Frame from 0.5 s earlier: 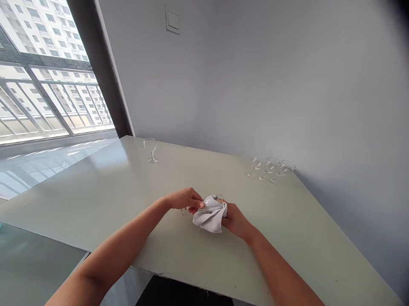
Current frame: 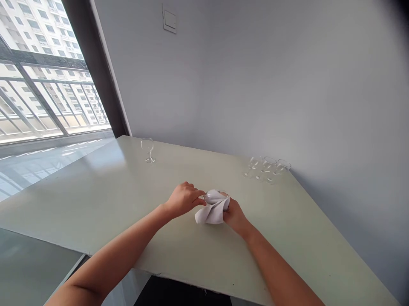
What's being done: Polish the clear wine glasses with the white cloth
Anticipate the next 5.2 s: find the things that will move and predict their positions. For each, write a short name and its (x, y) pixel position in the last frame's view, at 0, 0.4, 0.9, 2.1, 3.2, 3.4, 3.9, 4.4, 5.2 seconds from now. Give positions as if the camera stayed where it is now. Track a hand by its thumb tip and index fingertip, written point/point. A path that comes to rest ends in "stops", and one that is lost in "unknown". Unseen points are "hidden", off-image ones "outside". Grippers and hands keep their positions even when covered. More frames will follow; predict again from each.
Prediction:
white cloth: (213, 209) (222, 194) (213, 207) hidden (215, 210) (213, 207) (192, 219) stops
clear wine glass: (211, 199) (200, 188) (209, 200) (202, 190) (209, 204) (195, 190) (183, 174) (223, 171) (241, 164)
left hand: (206, 201)/(203, 199) (194, 191)/(192, 196) (206, 205)/(202, 208) (209, 195)/(212, 190) (213, 203)/(211, 200) (204, 192)/(202, 191) (196, 181)/(193, 181) (204, 193)/(201, 185) (190, 184)/(189, 178)
right hand: (215, 210)/(211, 201) (231, 200)/(223, 190) (214, 198)/(213, 200) unknown

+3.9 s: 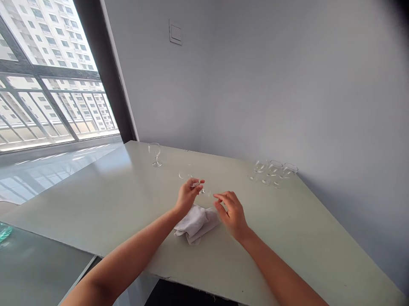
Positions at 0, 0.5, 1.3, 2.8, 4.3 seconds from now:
white cloth: (197, 224) (197, 224) (197, 224) (208, 199) hidden
clear wine glass: (190, 178) (229, 175) (245, 167) stops
clear wine glass: (155, 154) (155, 154) (155, 154) (177, 163) (203, 187)
left hand: (202, 185)/(199, 185) (210, 197)/(207, 189) (196, 188)/(195, 182) (182, 169)/(177, 169) (201, 189)/(196, 180)
right hand: (213, 206)/(210, 197) (222, 183)/(222, 187) (236, 178)/(238, 177) (220, 193)/(218, 202) unknown

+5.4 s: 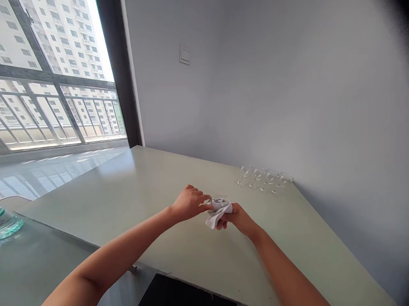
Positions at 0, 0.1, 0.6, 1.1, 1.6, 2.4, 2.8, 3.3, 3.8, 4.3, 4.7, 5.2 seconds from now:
white cloth: (218, 213) (217, 215) (216, 220) (212, 236) (235, 214) (216, 196) (212, 199) (214, 202) (206, 200) (208, 205) (195, 218) (202, 221)
clear wine glass: (217, 203) (217, 203) (211, 214) (206, 229) (201, 204) (217, 190) (219, 184) (203, 185) (199, 183) (195, 181) (193, 178) (208, 180)
left hand: (211, 207)/(209, 204) (209, 206)/(212, 198) (204, 215)/(199, 222) (197, 232)/(196, 236) (194, 209)/(189, 216) (205, 202)/(208, 187) (213, 199)/(212, 183) (211, 188)/(205, 183) unknown
right hand: (219, 214)/(217, 220) (223, 206)/(218, 214) (219, 223)/(217, 231) (216, 241)/(209, 245) (235, 234)/(226, 225) (226, 196)/(215, 192) (217, 193)/(209, 192) (221, 192)/(217, 195) (205, 212)/(196, 205) (212, 197)/(207, 198) (203, 208)/(201, 212) (207, 192)/(206, 191)

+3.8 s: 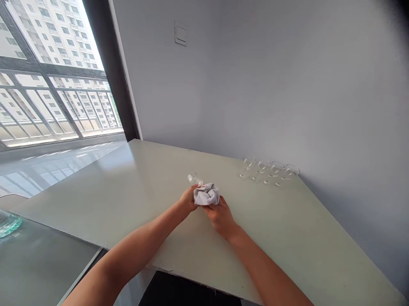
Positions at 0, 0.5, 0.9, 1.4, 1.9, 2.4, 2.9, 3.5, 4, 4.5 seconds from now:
white cloth: (206, 196) (209, 200) (196, 215) (203, 217) (203, 217) (203, 217) (201, 218) (216, 205) (210, 211) (215, 195)
clear wine glass: (199, 179) (194, 178) (191, 175) (208, 176) (234, 165) stops
right hand: (206, 209)/(196, 202) (213, 194)/(208, 194) (203, 205)/(201, 209) (208, 187)/(207, 186) (229, 171)/(229, 173) (231, 174)/(233, 172) (208, 214)/(205, 215) (226, 192)/(227, 194) (232, 190)/(233, 187) (246, 190)/(241, 190)

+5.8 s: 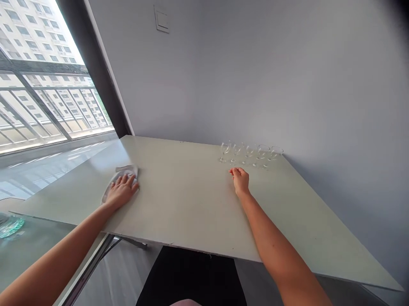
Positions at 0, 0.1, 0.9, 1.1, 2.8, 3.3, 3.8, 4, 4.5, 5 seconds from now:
white cloth: (122, 181) (135, 183) (216, 192) (243, 185) (206, 200) stops
clear wine glass: (236, 152) (236, 152) (236, 152) (236, 152) (236, 152) (236, 152) (236, 152) (236, 152) (236, 152) (220, 151)
clear wine glass: (224, 151) (224, 151) (224, 151) (224, 151) (224, 150) (179, 145) (143, 147) stops
left hand: (138, 184)/(134, 176) (149, 189)/(147, 179) (183, 198)/(181, 185) (184, 202)/(184, 187) (227, 156)/(224, 153) (181, 151)/(181, 151) (145, 151)/(142, 150) (151, 153)/(144, 149) (232, 161)/(231, 154) (221, 157)/(222, 156)
right hand: (233, 169)/(230, 171) (231, 168)/(227, 170) (215, 195)/(214, 184) (242, 185)/(241, 178) (205, 191)/(200, 185) stops

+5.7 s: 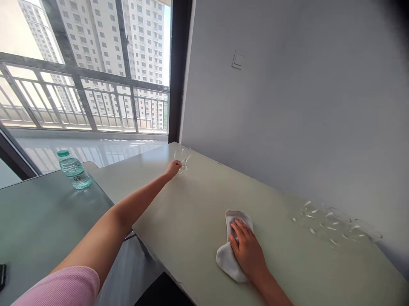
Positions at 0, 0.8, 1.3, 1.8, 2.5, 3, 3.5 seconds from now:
clear wine glass: (306, 210) (306, 210) (306, 210) (259, 184) (176, 164) (173, 165) (172, 165)
left hand: (183, 165)/(182, 164) (242, 190)/(243, 178) (314, 223)/(301, 207) (260, 191)/(258, 190) (180, 172)/(177, 172) unknown

